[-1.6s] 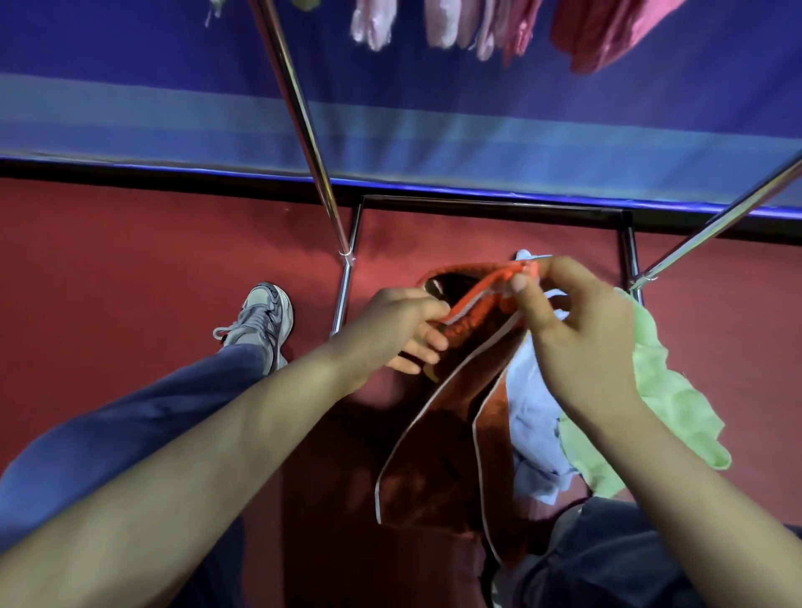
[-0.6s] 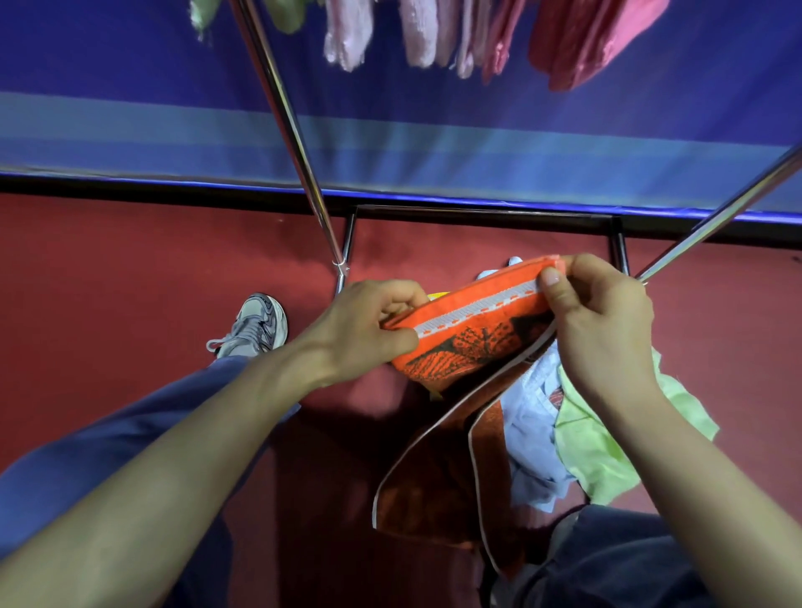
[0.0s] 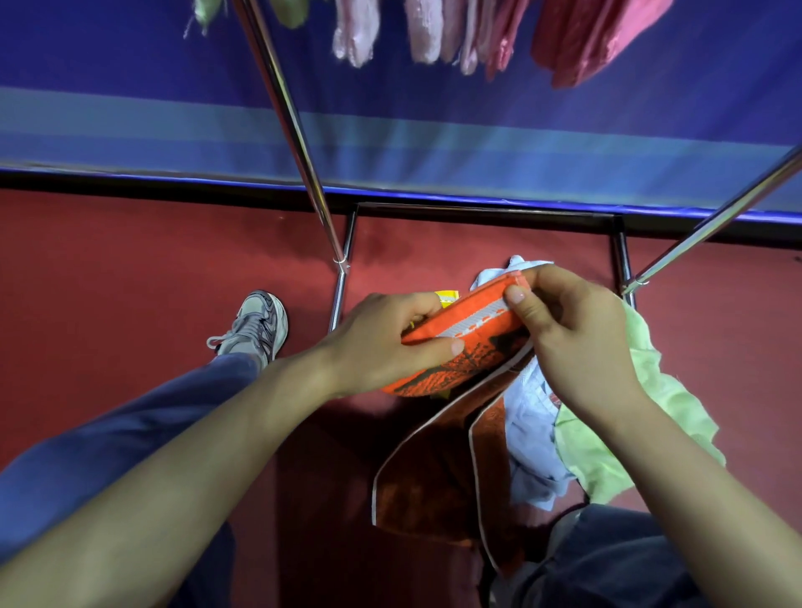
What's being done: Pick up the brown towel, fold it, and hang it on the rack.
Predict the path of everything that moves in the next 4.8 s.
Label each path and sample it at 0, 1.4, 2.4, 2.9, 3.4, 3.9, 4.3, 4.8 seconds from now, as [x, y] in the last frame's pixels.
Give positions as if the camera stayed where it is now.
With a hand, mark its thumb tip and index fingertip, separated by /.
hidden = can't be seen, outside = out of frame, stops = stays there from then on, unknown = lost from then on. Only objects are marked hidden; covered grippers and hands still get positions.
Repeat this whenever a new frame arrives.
orange-brown towel with white edges: [457, 395] [438, 405] [436, 407] [437, 407] [441, 403] stops
left hand: [459, 345]/[429, 345] [418, 309]/[434, 315] [425, 313]/[440, 305] [423, 313]/[439, 311] [415, 288]/[433, 297] [421, 276]/[439, 294] [420, 289]/[436, 301] [404, 321]/[452, 278]
right hand: [510, 285]/[505, 299] [433, 374]/[443, 354] [430, 369]/[433, 348] [440, 363]/[445, 351] [438, 362]/[450, 348] [440, 360]/[447, 350] [445, 356]/[448, 343] [452, 347]/[451, 334]

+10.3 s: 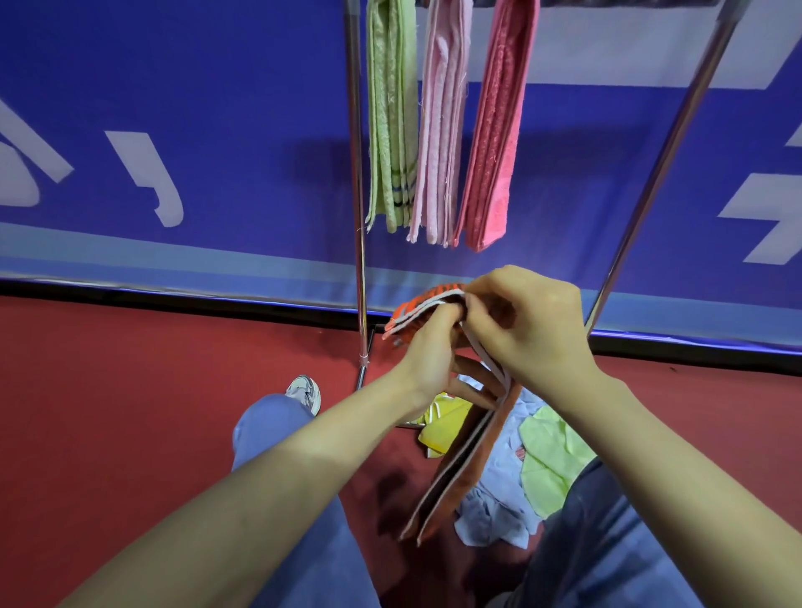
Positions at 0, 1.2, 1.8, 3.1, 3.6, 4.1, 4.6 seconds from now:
orange-brown towel with white edges: [495, 376] [466, 338] [456, 332] [457, 329] [458, 312] [449, 304] [452, 310]
left hand: [466, 311]/[509, 334] [457, 298]/[494, 318] [475, 355]/[478, 341] [466, 343]/[468, 351] [436, 298]/[447, 306] [447, 321]/[445, 318] [450, 322]/[445, 336]
right hand: [475, 294]/[469, 295] [476, 341]/[498, 324] [479, 352]/[488, 338] [473, 338]/[466, 325] [479, 339]/[481, 307] [460, 335]/[469, 319] [462, 333]/[465, 326]

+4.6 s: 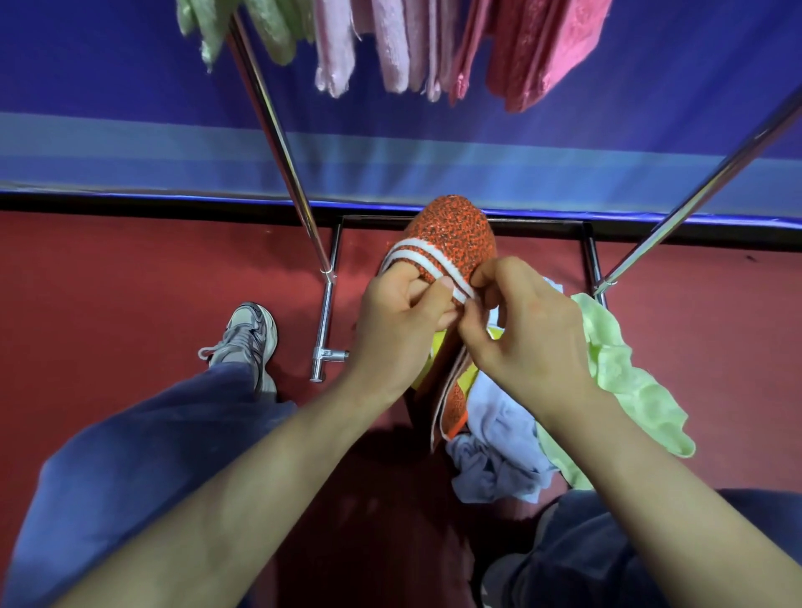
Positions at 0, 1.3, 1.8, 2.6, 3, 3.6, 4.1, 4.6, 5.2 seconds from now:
orange-brown towel with white edges: [451, 251] [478, 308] [493, 322] [491, 373] [489, 377] [476, 370] [491, 341] [463, 294] [470, 296]
left hand: [446, 281]/[436, 301] [469, 344]/[465, 287] [456, 305]/[471, 300] [476, 353]/[483, 357] [467, 352]/[485, 348] [452, 308]/[469, 341] [450, 299]/[452, 321] [389, 235]/[423, 235] [462, 334]/[482, 268]
right hand: [470, 303]/[477, 286] [486, 299]/[462, 293] [487, 286]/[502, 269] [474, 309]/[483, 308] [471, 301]/[476, 304] [462, 303]/[464, 306] [500, 303]/[466, 272] [485, 290]/[461, 277] [519, 264]/[530, 259]

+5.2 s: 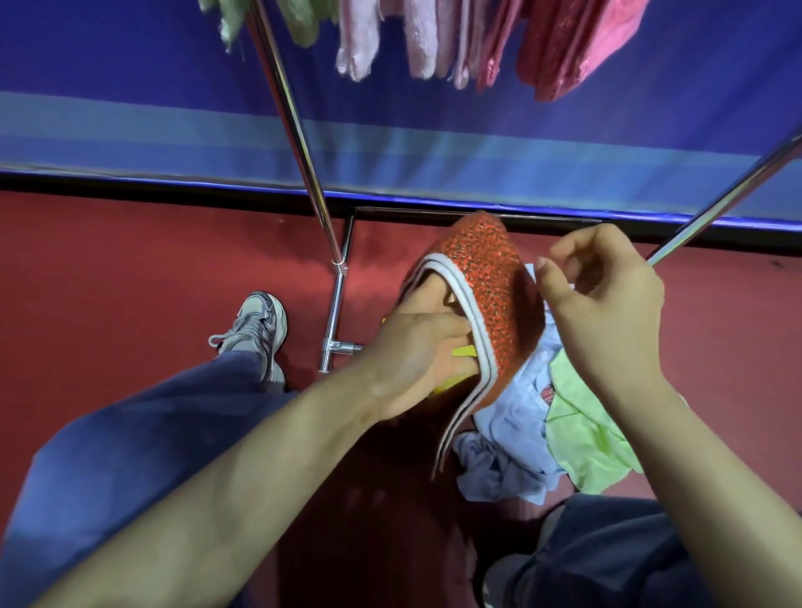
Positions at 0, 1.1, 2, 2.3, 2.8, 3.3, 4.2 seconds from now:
orange-brown towel with white edges: [489, 295] [465, 275] [476, 265] [460, 259] [463, 254] [490, 299] [493, 241]
left hand: [479, 333]/[501, 265] [482, 340]/[477, 310] [496, 312]/[498, 301] [467, 288]/[464, 278] [467, 294]/[457, 258] [463, 271]/[465, 261] [503, 318]/[535, 293]
right hand: [541, 262]/[553, 258] [488, 299]/[502, 288] [497, 322]/[494, 286] [517, 317]/[515, 293] [506, 275]/[510, 258] [498, 284]/[489, 256] [474, 297]/[525, 268]

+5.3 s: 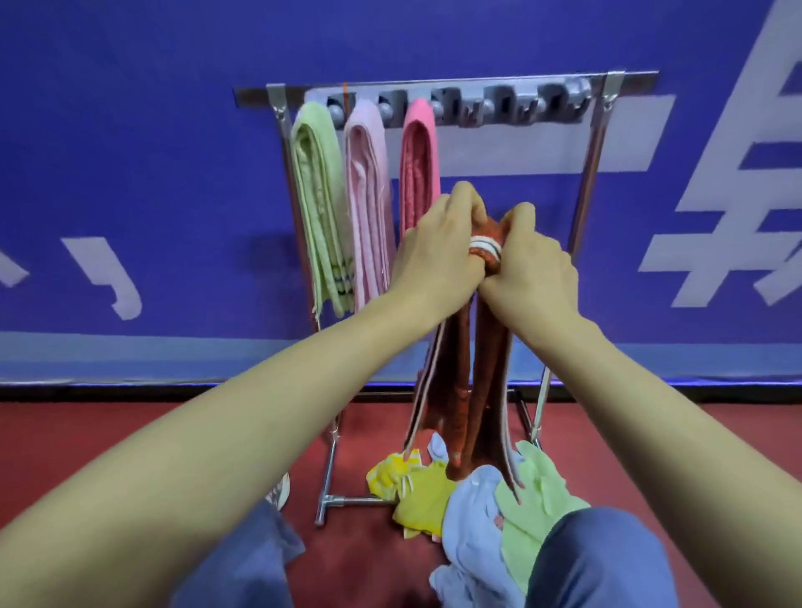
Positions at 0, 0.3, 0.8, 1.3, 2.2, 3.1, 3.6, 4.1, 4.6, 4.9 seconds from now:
orange-brown towel with white edges: [474, 345] [481, 258] [467, 198] [471, 204] [474, 207] [484, 217] [479, 220] stops
left hand: [467, 255]/[476, 225] [457, 188]/[470, 157] [458, 107]/[469, 96] [454, 126]/[461, 101] [447, 260]/[448, 252] [461, 300]/[467, 294] [457, 295]/[455, 302] [444, 301]/[436, 299] [490, 311]/[470, 296] [461, 313]/[451, 299]
right hand: [492, 264]/[508, 233] [514, 181]/[514, 151] [494, 106]/[485, 102] [495, 112]/[479, 102] [485, 237]/[492, 246] [506, 272]/[511, 278] [497, 275]/[499, 277] [498, 267]/[503, 271] [478, 273]/[487, 280] [497, 290]/[505, 287]

